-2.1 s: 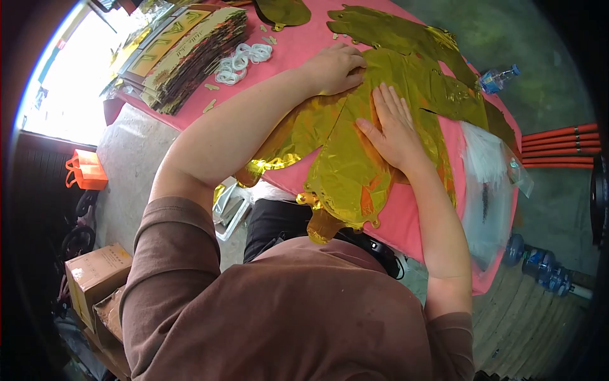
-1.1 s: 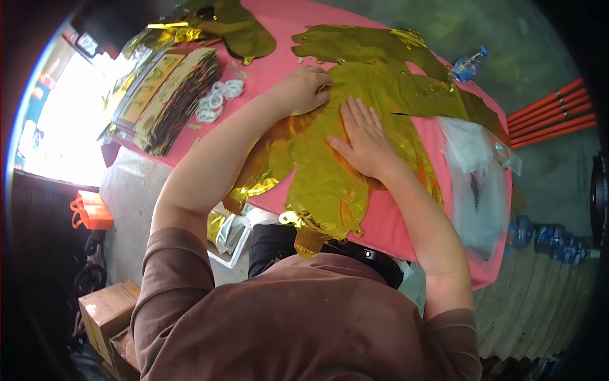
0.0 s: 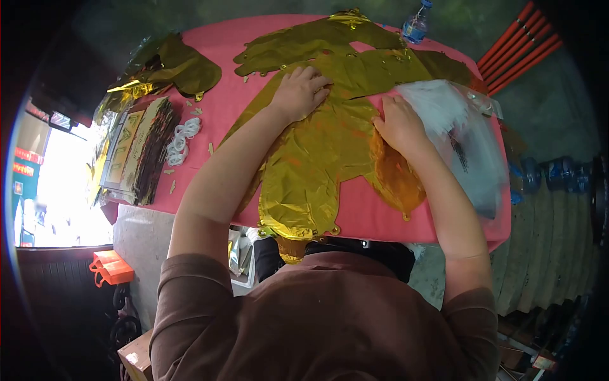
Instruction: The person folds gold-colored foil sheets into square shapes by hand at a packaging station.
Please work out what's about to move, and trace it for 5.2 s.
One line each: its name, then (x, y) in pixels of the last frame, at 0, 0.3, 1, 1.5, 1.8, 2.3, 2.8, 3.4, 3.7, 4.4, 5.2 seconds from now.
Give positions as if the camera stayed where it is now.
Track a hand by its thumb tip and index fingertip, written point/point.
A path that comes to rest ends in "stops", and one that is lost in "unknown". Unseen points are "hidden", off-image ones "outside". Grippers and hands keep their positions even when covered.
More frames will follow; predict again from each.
gold foil balloon sheet: (322, 148) (319, 146) (304, 150) (304, 150) (303, 153) (306, 154) (302, 156) (303, 157) (302, 156) (303, 153) (300, 149)
left hand: (325, 93)/(328, 82) (324, 92)/(332, 78) (314, 97)/(319, 82) (323, 93)/(331, 80) (316, 98)/(319, 90) (311, 93)/(322, 83) (308, 94)/(316, 88) (305, 91)/(317, 85) (305, 91)/(317, 85) (308, 96)/(311, 93) (324, 79)/(330, 69)
right hand: (379, 113)/(388, 101) (379, 118)/(384, 109) (312, 92)/(309, 88) (342, 95)/(350, 78) (301, 124)/(315, 91) (327, 127)/(341, 98) (310, 130)/(325, 103) (328, 159)/(334, 124) (316, 205)/(318, 163) (319, 131)/(329, 101) unknown

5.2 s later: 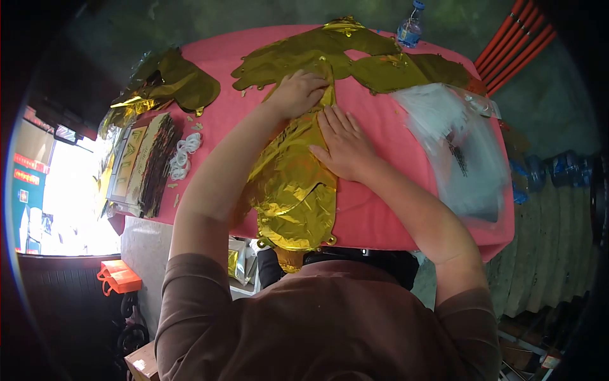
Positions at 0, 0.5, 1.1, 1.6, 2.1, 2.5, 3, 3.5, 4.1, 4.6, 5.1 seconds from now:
gold foil balloon sheet: (299, 160) (301, 162) (301, 165) (300, 167) (291, 160) (288, 161) (288, 161) (284, 163) (298, 162) (299, 164) (294, 168)
left hand: (319, 90)/(325, 79) (330, 89)/(334, 74) (330, 88)/(333, 73) (330, 89)/(334, 74) (269, 95)/(261, 84) (257, 138)/(239, 131) (258, 143)/(240, 119) (223, 191)/(216, 185) (315, 216)/(307, 214) (281, 153)/(282, 125) (277, 173)/(281, 141)

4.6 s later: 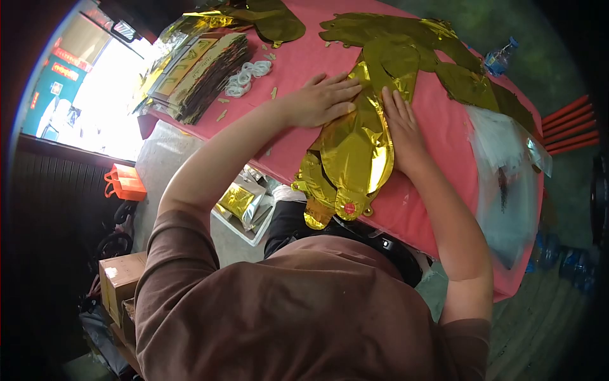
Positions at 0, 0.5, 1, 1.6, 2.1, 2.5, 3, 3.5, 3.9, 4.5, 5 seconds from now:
gold foil balloon sheet: (362, 129) (356, 130) (358, 132) (362, 127) (361, 129) (358, 129) (360, 130) (361, 130) (360, 129) (356, 133) (354, 151)
left hand: (350, 110)/(358, 86) (339, 126)/(354, 99) (302, 178)/(317, 153) (359, 91)/(362, 69) (361, 99)/(367, 69) unknown
right hand: (373, 133)/(374, 98) (371, 130)/(373, 99) (379, 126)/(376, 100) (374, 131)/(372, 101) (378, 135)/(375, 100) (377, 113)/(381, 87) unknown

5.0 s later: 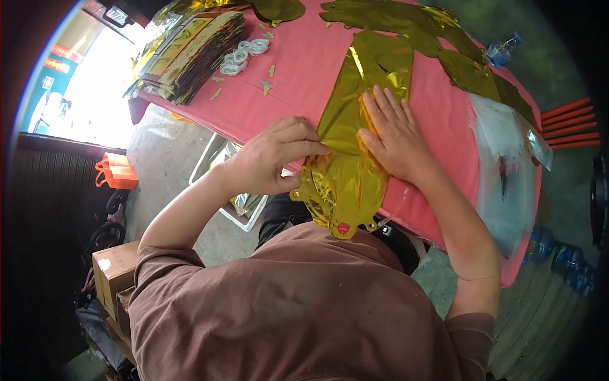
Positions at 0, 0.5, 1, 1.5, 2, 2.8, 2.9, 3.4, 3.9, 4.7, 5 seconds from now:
gold foil balloon sheet: (357, 131) (357, 140) (358, 140) (362, 137) (381, 92) (383, 77) (389, 79) (364, 146) (363, 142) (361, 141) (365, 143)
left hand: (297, 168)/(326, 146) (312, 147)/(330, 133) (321, 143)/(337, 134) (324, 127)/(336, 124) (339, 106)/(333, 106) (353, 90)/(353, 87) (344, 98)/(345, 92) (326, 144)/(353, 132) (320, 127)/(355, 104) (356, 99)/(368, 68) (319, 121)/(339, 119)
right hand: (365, 131)/(369, 94) (364, 139)/(369, 100) (365, 138)/(369, 101) (393, 163)/(377, 130) (394, 116)/(390, 122) (410, 110)/(412, 116) (410, 127)/(415, 129) (380, 176)/(368, 145) stops

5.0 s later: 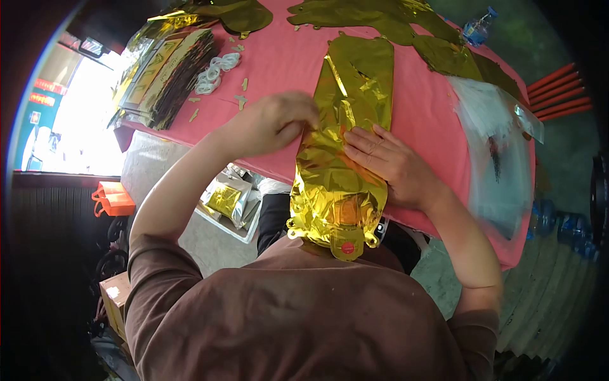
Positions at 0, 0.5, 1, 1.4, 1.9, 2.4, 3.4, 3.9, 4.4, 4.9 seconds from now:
gold foil balloon sheet: (344, 145) (357, 91) (357, 82) (361, 81) (361, 79) (360, 79) (359, 75) stops
left hand: (295, 129)/(315, 124) (314, 119)/(302, 123) (327, 91)/(314, 101) (318, 92)/(313, 89) (321, 92)/(312, 94) (320, 94)/(308, 96) (313, 91)/(326, 81) (321, 97)/(339, 81) (318, 78)/(330, 65) (322, 85)/(335, 73)
right hand: (364, 178)/(348, 148) (375, 121)/(367, 107) (387, 102)/(389, 86) (388, 100)/(394, 81) (387, 99)/(399, 76) (391, 94)/(398, 65) unknown

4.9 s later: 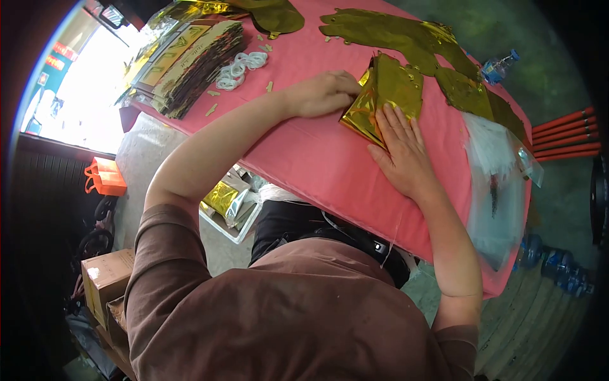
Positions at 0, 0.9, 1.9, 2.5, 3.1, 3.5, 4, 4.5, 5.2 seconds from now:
left hand: (347, 103)/(362, 94) (355, 106)/(364, 81) (356, 107)/(363, 76) (345, 119)/(335, 119) (341, 119)/(344, 101) (367, 129)/(384, 99) unknown

